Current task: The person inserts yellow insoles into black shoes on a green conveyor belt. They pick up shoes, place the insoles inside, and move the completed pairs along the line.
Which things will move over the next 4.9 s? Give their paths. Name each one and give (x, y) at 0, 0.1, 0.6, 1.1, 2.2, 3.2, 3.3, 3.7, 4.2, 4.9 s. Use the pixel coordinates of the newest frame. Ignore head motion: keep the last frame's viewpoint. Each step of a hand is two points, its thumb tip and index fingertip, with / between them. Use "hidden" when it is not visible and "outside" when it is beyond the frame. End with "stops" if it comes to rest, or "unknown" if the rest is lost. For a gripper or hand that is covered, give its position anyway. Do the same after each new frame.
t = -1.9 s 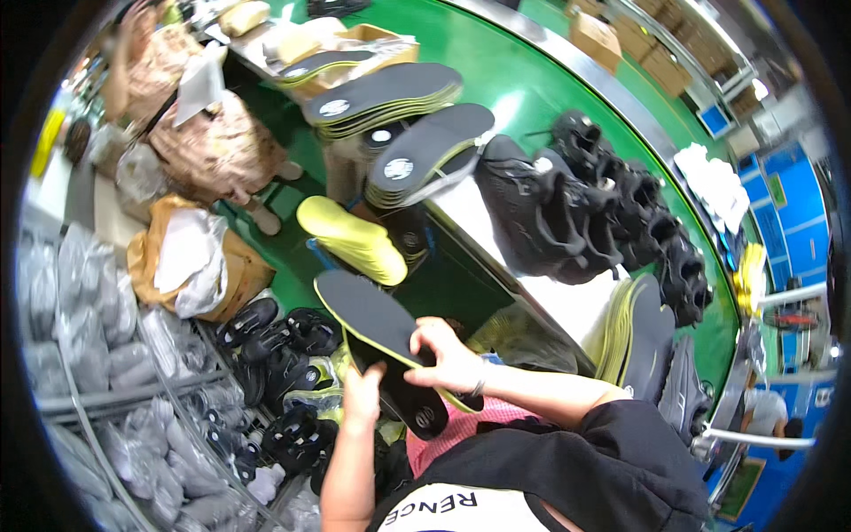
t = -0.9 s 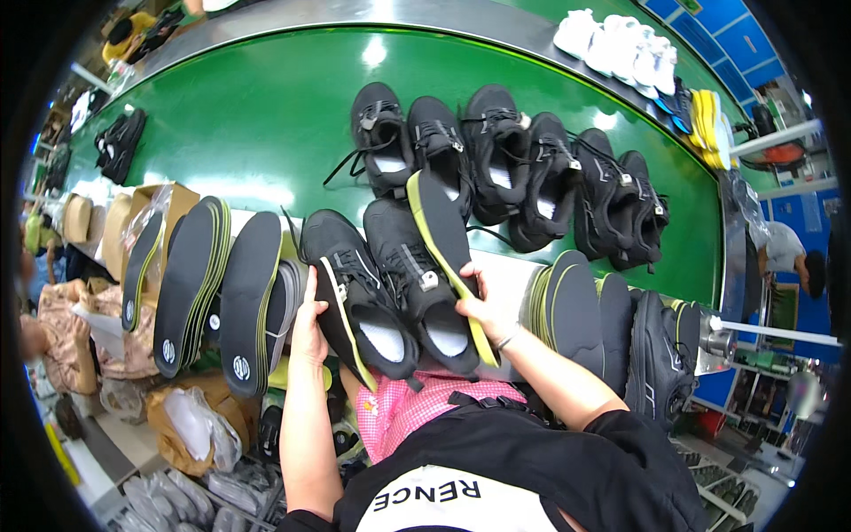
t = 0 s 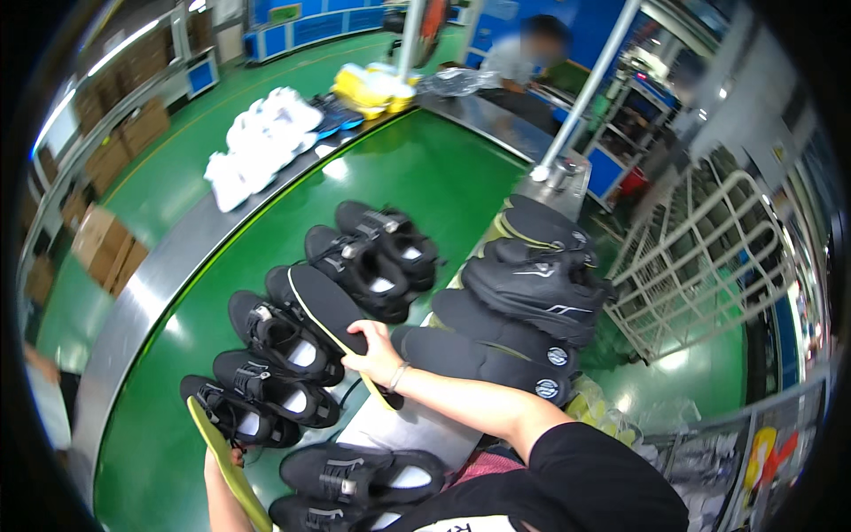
black and yellow insole: (340, 326) (352, 294) (395, 318) (420, 407) (447, 490) hidden hidden hidden (383, 466) (384, 486)
black and yellow insole: (226, 465) (228, 440) (297, 345) (251, 466) outside stops
black shoe: (362, 475) (362, 475) (362, 475) (362, 475) (343, 474) (351, 460) (348, 456) (349, 450) (347, 468) (342, 463)
black shoe: (239, 414) (244, 391) (293, 297) (276, 312) stops
black shoe: (277, 387) (277, 387) (347, 275) (330, 274) stops
left hand: (196, 409)/(208, 424) (194, 379)/(205, 396) (293, 286)/(314, 313) (208, 421)/(239, 442) (360, 469)/(335, 460) (335, 452)/(331, 444) (335, 452)/(328, 443) (339, 448)/(331, 440) (333, 457)/(327, 448) outside
right hand: (345, 362)/(351, 329) (346, 327)/(357, 299) (399, 314)/(405, 303) (461, 402)/(445, 408) (458, 462)/(472, 462) (395, 450)/(394, 445) (395, 440)/(395, 436) (412, 433)/(404, 425) (434, 451)/(425, 433) (375, 435)/(362, 429)

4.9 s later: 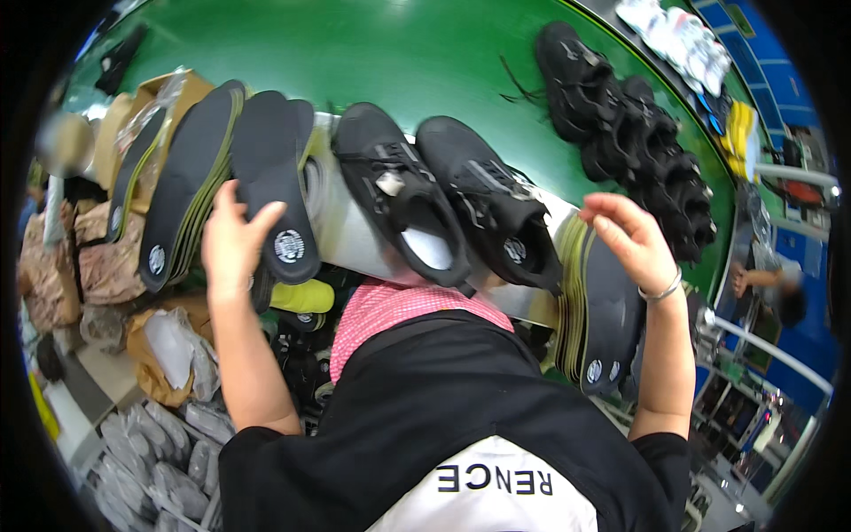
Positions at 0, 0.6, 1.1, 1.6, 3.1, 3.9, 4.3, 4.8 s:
black and yellow insole: (273, 186) (387, 205) (462, 260) (521, 277) hidden (431, 233) hidden hidden
black shoe: (399, 197) (399, 197) (399, 197) (386, 184) (400, 191) (397, 192) (393, 189) (368, 34)
black shoe: (489, 202) (489, 202) (489, 202) (489, 202) (489, 202) (489, 202) (489, 202) (447, 69)
left hand: (275, 206)/(237, 186) (476, 279)/(467, 222) (438, 263)/(460, 250) (435, 190)/(421, 163) (415, 155)/(412, 159) (411, 152)/(407, 158) (483, 268)/(437, 190) (402, 53)/(397, 25)
right hand: (598, 222)/(588, 205) (402, 302)/(429, 202) (478, 319)/(495, 268) (518, 303)/(526, 298) (432, 240)/(437, 236) (452, 288)/(445, 259) (567, 240)/(582, 219) (553, 199)/(567, 174)

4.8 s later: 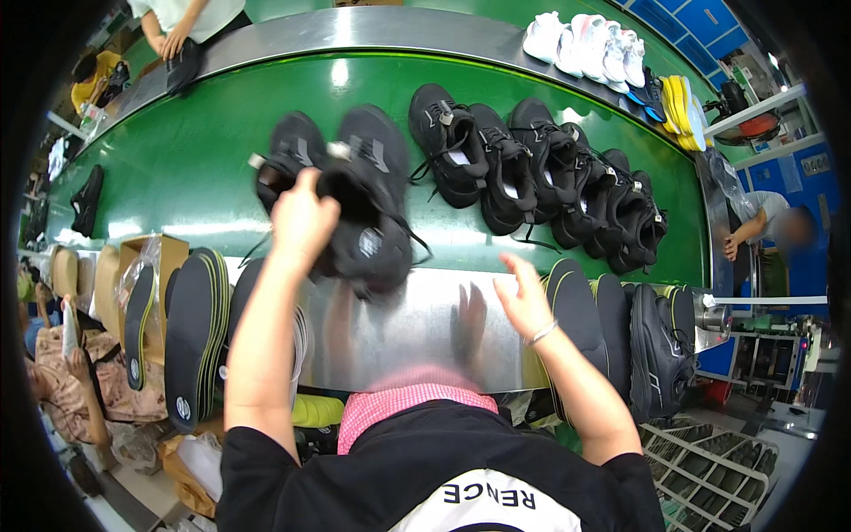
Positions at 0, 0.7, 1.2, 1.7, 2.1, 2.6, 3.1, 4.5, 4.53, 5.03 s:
black shoe: (295, 180) (241, 158) stops
black shoe: (368, 197) (295, 156) stops
black shoe: (447, 144) (425, 217) (411, 318) (417, 330) (415, 327) (409, 298) stops
black shoe: (503, 168) (485, 220) (461, 338) (461, 338) (461, 338) (461, 338) (485, 334) (484, 328) (484, 330) (492, 335)
black shoe: (543, 153) (543, 153) (543, 153) (543, 153) (543, 153) (543, 153) (543, 153) (577, 173) (587, 177) (607, 203)
black shoe: (580, 184) (580, 184) (580, 184) (580, 184) (580, 184) (580, 184) (580, 184) (611, 187) (618, 193) (635, 236)
left hand: (324, 200)/(313, 172) (449, 229)/(414, 185) (426, 344)/(423, 317) (411, 306)/(400, 279) (410, 303)/(401, 278) (503, 384)/(513, 332) (485, 314)/(474, 288) (459, 365)/(445, 313) (459, 365)/(445, 313) (467, 364)/(455, 304)
right hand: (495, 284)/(503, 255) (455, 299)/(472, 279) (462, 402)/(462, 369) (428, 300)/(426, 298) (425, 297)/(427, 300) (516, 378)/(514, 316) (501, 313)/(495, 318) (586, 219)/(600, 207) (594, 222)/(609, 211) (637, 416)/(641, 406)

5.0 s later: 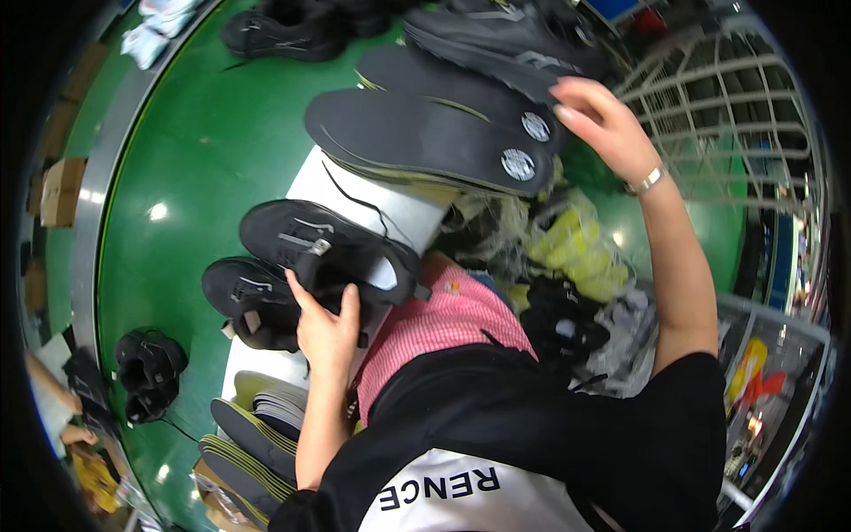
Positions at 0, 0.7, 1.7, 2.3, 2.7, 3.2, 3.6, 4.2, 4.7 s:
black and yellow insole: hidden hidden (723, 414) (754, 373) (715, 302) (696, 277) (707, 293) (730, 271) hidden
black and yellow insole: hidden hidden (732, 434) (732, 434) (724, 440) (715, 447) (743, 434) (747, 300) hidden
white tissue: hidden hidden (764, 371) (764, 371) (764, 371) (764, 371) (764, 371) (764, 371) (733, 372)
left hand: (350, 291)/(281, 276) (322, 268)/(281, 250) (633, 205)/(622, 194) (728, 295)/(711, 305) (722, 303)/(704, 313) (703, 277)/(688, 283) (715, 290)/(699, 306) (732, 290)/(713, 290) (819, 309)/(826, 317)
right hand: (556, 113)/(550, 96) (598, 302)/(594, 299) (723, 411)/(721, 415) (737, 378)/(743, 377) (720, 418)/(725, 424) (710, 455)/(707, 455) (744, 446)/(741, 450) (717, 328)/(720, 324) (732, 385)/(734, 389)

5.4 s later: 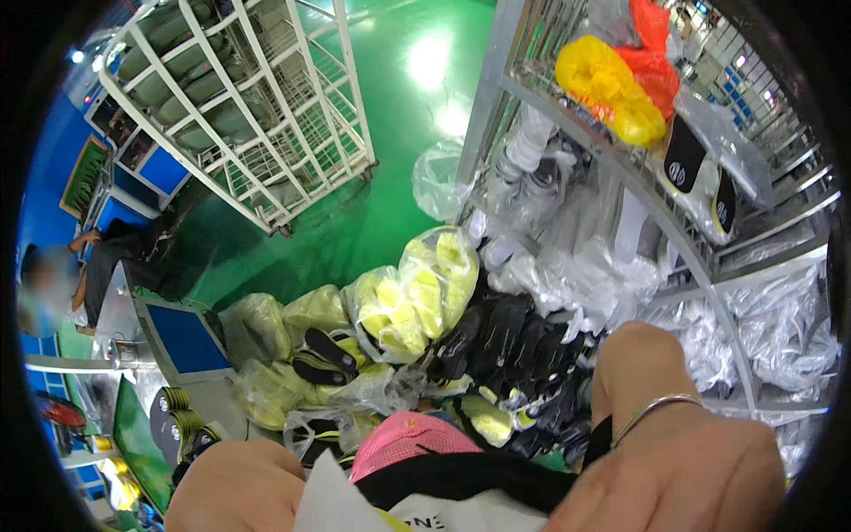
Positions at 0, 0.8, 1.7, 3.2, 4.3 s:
white tissue: (339, 503) (676, 78) hidden hidden hidden

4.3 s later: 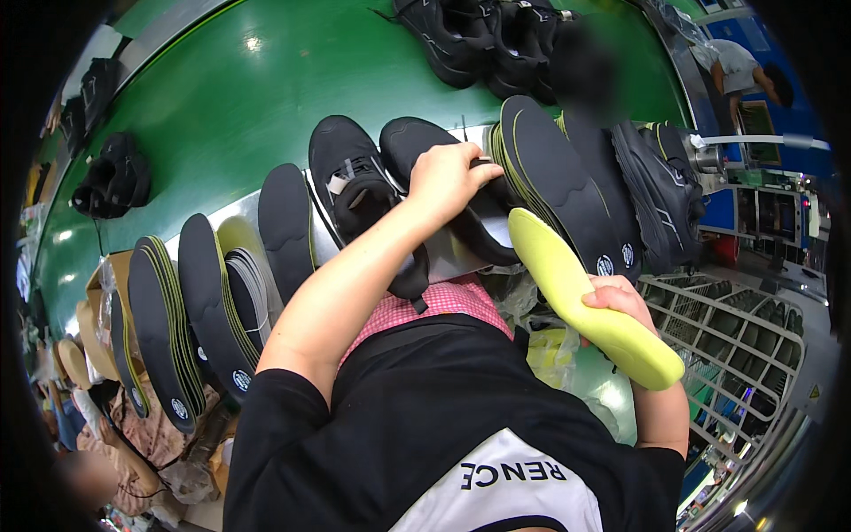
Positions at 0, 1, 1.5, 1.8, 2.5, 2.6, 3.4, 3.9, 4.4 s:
black shoe: (445, 186) (444, 184) (446, 185) (446, 183) (446, 187) (447, 186) (453, 189) (383, 203) (383, 203)
black and yellow insole: (287, 233) (287, 233) (287, 233) (287, 233) (287, 233) (287, 233) (287, 233) (317, 245) (289, 275)
black and yellow insole: (588, 299) (518, 230) hidden hidden hidden hidden hidden hidden hidden
left hand: (497, 173)/(480, 165) (491, 162)/(476, 164) (491, 165)/(481, 168) (499, 162)/(488, 164) (498, 163)/(489, 161) (494, 162)/(483, 161) (285, 217)/(249, 200) (305, 225)/(250, 219) (264, 259)/(238, 219)
right hand: (592, 297)/(575, 298) (537, 275)/(550, 241) (505, 227)/(507, 222) (501, 221)/(502, 219) (512, 221)/(515, 222) (512, 226)/(516, 228) (518, 262)/(516, 244) (435, 227)/(426, 201) (304, 239)/(291, 189)

